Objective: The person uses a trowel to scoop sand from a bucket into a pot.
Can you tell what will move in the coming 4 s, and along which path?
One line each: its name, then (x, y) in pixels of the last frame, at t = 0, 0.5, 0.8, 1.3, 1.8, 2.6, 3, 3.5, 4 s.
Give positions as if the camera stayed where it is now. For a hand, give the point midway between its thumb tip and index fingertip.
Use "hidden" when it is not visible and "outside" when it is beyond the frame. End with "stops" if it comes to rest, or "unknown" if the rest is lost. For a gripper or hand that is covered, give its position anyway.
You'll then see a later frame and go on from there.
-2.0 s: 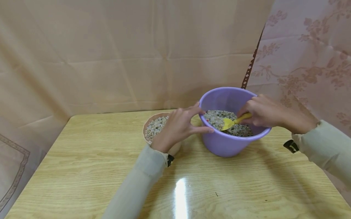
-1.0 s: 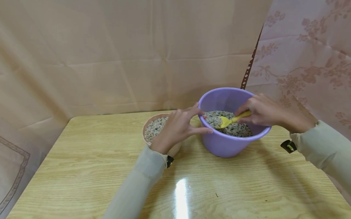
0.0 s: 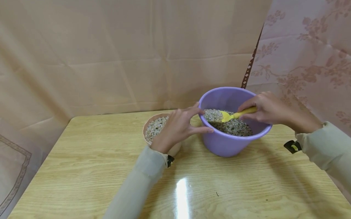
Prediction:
yellow plastic trowel: (232, 116) (232, 116) (233, 115) (234, 114) (234, 111) (236, 107) (238, 105) (240, 102) (235, 99)
left hand: (209, 124) (209, 123) (209, 123) (209, 123) (209, 122) (209, 121) (210, 122) (207, 120) (184, 120)
right hand: (239, 117) (240, 116) (242, 115) (244, 114) (245, 111) (247, 108) (249, 106) (249, 104) (247, 101)

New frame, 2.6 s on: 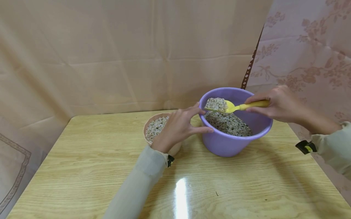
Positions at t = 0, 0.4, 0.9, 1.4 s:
yellow plastic trowel: (236, 108) (239, 106) (240, 103) (236, 100)
left hand: (210, 121) (210, 122) (208, 121) (185, 120)
right hand: (247, 109) (249, 107) (250, 105) (247, 101)

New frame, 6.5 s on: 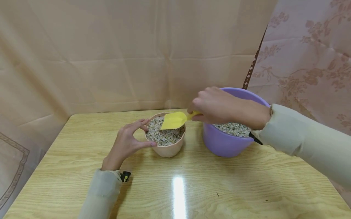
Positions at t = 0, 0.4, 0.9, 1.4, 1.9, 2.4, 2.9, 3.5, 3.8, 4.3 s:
yellow plastic trowel: (187, 117) (194, 121) (190, 120) (182, 119) (181, 119) (183, 123) (186, 132) (192, 129) (196, 131) (197, 132)
right hand: (193, 119) (205, 122) (200, 123) (189, 124) (189, 124) (192, 128) (196, 135) (202, 133) (206, 136) (206, 135)

